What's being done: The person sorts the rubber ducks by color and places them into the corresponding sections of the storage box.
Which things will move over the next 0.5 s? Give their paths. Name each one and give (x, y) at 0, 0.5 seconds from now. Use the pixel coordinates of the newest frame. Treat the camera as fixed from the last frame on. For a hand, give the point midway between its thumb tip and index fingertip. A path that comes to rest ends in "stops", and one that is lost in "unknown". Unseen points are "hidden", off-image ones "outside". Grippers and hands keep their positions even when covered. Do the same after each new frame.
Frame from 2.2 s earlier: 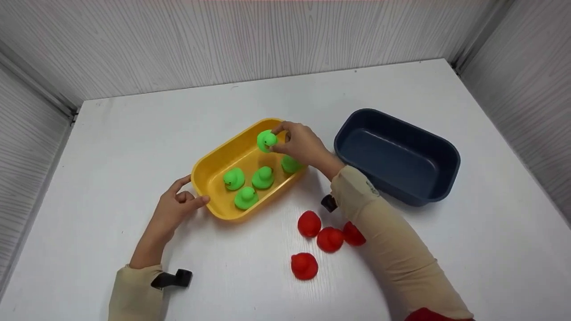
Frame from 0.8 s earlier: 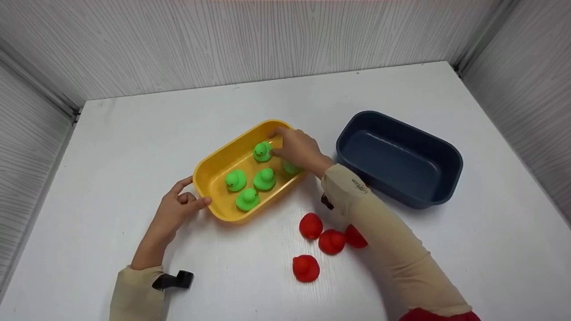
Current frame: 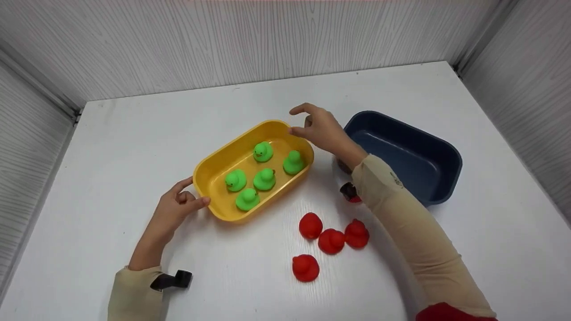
right hand: (285, 118) (322, 100)

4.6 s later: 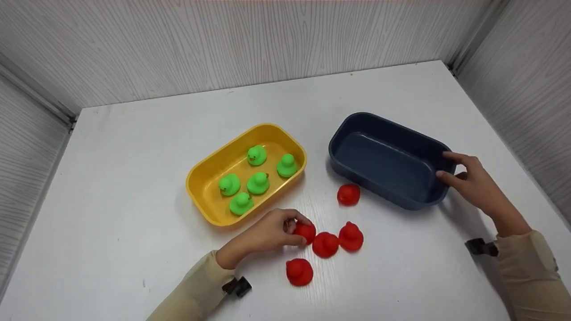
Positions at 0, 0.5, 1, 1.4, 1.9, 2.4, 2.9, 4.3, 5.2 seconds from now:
red rubber duck: (304, 232) (307, 225) (317, 199) (333, 177) (346, 161) (352, 154) (350, 156) (350, 162) (350, 162)
left hand: (304, 229) (307, 222) (316, 194) (333, 169) (348, 152) (355, 145) (350, 146) (338, 205) (304, 263)

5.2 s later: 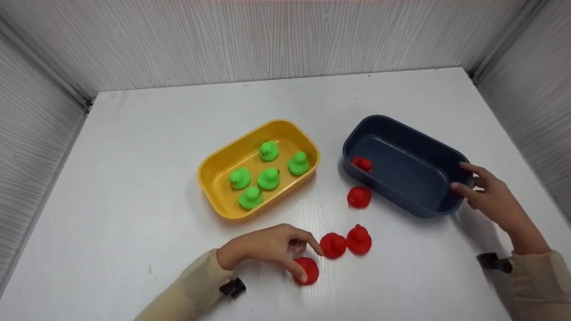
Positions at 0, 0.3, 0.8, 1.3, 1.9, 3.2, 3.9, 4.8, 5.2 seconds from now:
red rubber duck: (305, 270) (305, 270) (305, 272) (306, 272) (313, 265) (362, 190) (382, 170) (396, 169) (394, 176)
left hand: (311, 262) (305, 270) (303, 270) (300, 267) (306, 260) (355, 189) (377, 165) (392, 162) (391, 170)

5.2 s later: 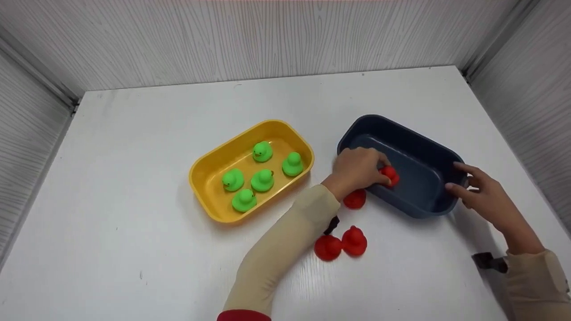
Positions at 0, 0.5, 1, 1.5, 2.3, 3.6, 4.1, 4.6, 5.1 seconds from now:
red rubber duck: (354, 199) (354, 199) (354, 199) (354, 199) (354, 199) (360, 197) (371, 185) (385, 179) (410, 173)
left hand: (386, 170) (392, 162) (394, 158) (377, 172) (350, 188) (353, 193) (363, 183) (377, 176) (402, 170)

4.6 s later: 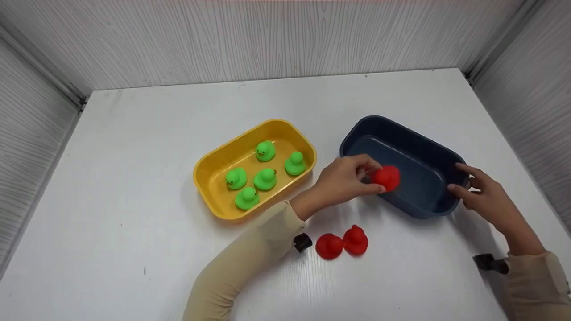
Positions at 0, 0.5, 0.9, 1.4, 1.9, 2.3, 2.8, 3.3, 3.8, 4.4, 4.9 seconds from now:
red rubber duck: (386, 178) (411, 172) (418, 181) (421, 191) (413, 196) stops
left hand: (379, 176) (404, 170) (413, 178) (417, 186) (418, 178) (400, 172) (366, 183) (339, 207) (335, 231) (331, 243) (330, 242)

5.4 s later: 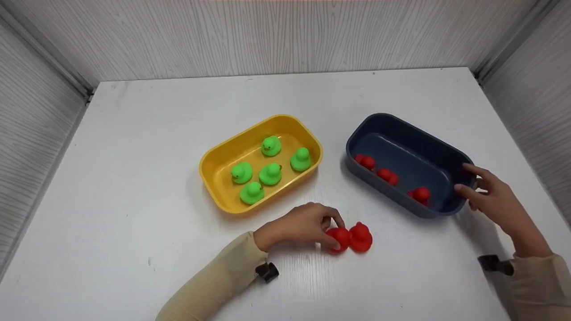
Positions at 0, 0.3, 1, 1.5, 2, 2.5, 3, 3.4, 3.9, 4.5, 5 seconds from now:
red rubber duck: (337, 239) (340, 234) (356, 194) (378, 165) (389, 151) (395, 148) (393, 153) (388, 155) stops
left hand: (336, 234) (339, 229) (354, 190) (378, 160) (388, 145) (393, 144) (390, 149) (395, 144) (400, 164) (387, 208) (363, 219)

